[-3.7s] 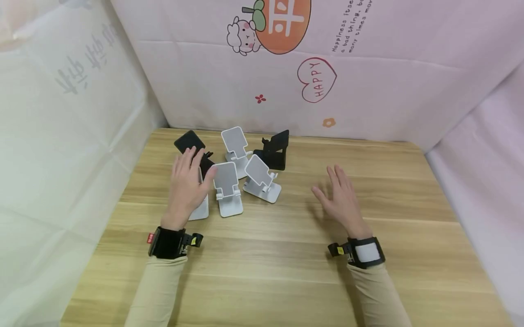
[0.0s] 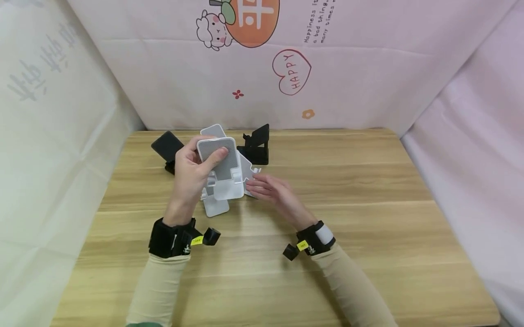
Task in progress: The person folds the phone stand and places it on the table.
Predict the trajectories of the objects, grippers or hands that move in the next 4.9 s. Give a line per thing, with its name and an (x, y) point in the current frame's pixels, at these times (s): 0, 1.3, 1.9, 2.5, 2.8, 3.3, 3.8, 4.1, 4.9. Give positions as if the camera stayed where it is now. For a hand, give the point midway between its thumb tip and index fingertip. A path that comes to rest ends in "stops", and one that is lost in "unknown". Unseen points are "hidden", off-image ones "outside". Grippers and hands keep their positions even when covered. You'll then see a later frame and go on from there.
white folding phone stand: (223, 169) (245, 172) (254, 173) (256, 175) (255, 177) (253, 180) stops
left hand: (228, 146) (257, 154) (262, 161) (263, 163) (262, 163) (260, 163) (260, 161) (260, 162) (261, 154)

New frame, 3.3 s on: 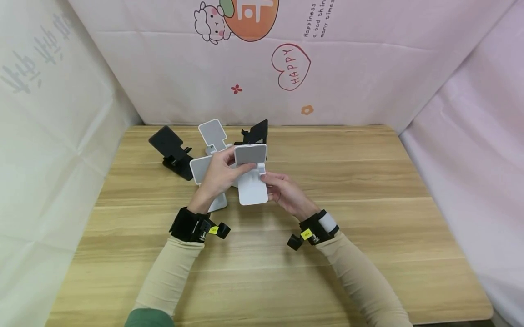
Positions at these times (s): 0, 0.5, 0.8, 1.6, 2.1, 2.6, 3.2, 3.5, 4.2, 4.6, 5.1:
white folding phone stand: (252, 175) (251, 177) (252, 178) (253, 178) (256, 178) (255, 179) (257, 180) (259, 180) (265, 176) (268, 173) (268, 170)
left hand: (259, 159) (258, 157) (259, 158) (260, 149) (262, 151) (261, 152) (264, 155) (268, 159) (272, 169) (273, 173) (274, 178)
right hand: (264, 177) (263, 178) (264, 178) (264, 178) (266, 178) (266, 181) (266, 180) (268, 177) (274, 173) (277, 170) (278, 169)

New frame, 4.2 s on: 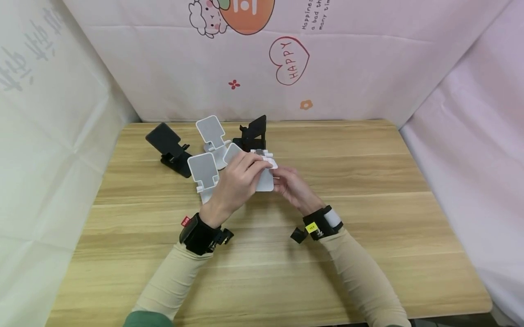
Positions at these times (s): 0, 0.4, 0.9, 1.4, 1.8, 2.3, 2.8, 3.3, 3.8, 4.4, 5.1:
left hand: (270, 165) (271, 169) (273, 175) (273, 178) (276, 178) (265, 163) (261, 161) (262, 163) (262, 163) (262, 166) (261, 168)
right hand: (273, 169) (276, 167) (277, 165) (277, 166) (281, 164) (283, 165) (283, 165) (283, 163) (282, 166) stops

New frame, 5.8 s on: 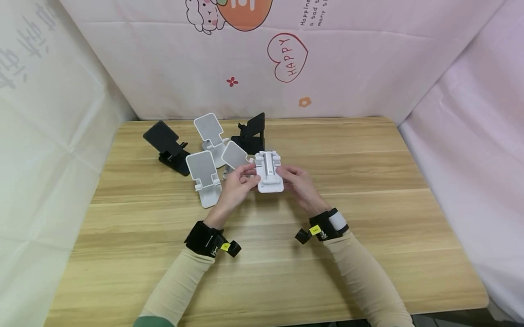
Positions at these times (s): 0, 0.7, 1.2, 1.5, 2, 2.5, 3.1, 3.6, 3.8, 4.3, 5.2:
white folding phone stand: (269, 172) (318, 175) (345, 178) (352, 178) stops
left hand: (263, 170) (260, 171) (258, 171) (258, 171) (259, 172) (257, 172) (249, 165) (245, 160) (240, 157) (213, 148) (206, 157)
right hand: (281, 169) (331, 173) (359, 174) (363, 175) (366, 174) (366, 173) (366, 175) (366, 174) (367, 173) (370, 168) (372, 164)

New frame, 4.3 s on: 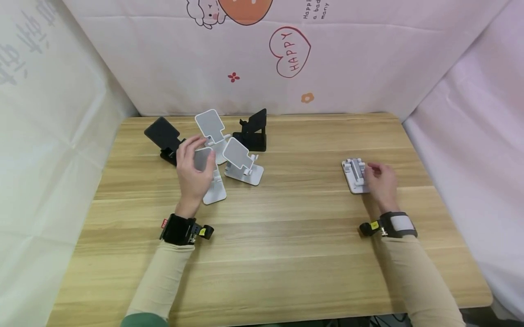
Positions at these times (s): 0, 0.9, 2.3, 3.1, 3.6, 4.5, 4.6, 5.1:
white folding phone stand: (209, 176) (209, 175) (195, 151) (240, 151) (252, 157) (257, 162) stops
left hand: (214, 145) (207, 154) (190, 126) (238, 124) (255, 131) (264, 139) (264, 140) (266, 143)
right hand: (374, 165) (375, 161) (354, 158) (296, 161) (274, 163) (271, 167) stops

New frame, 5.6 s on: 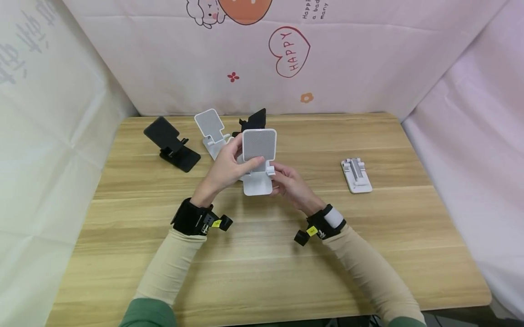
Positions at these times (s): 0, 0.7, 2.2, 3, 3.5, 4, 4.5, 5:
white folding phone stand: (259, 163) (258, 163) (256, 166) (256, 169) (256, 169) (257, 169) (258, 170) (258, 173)

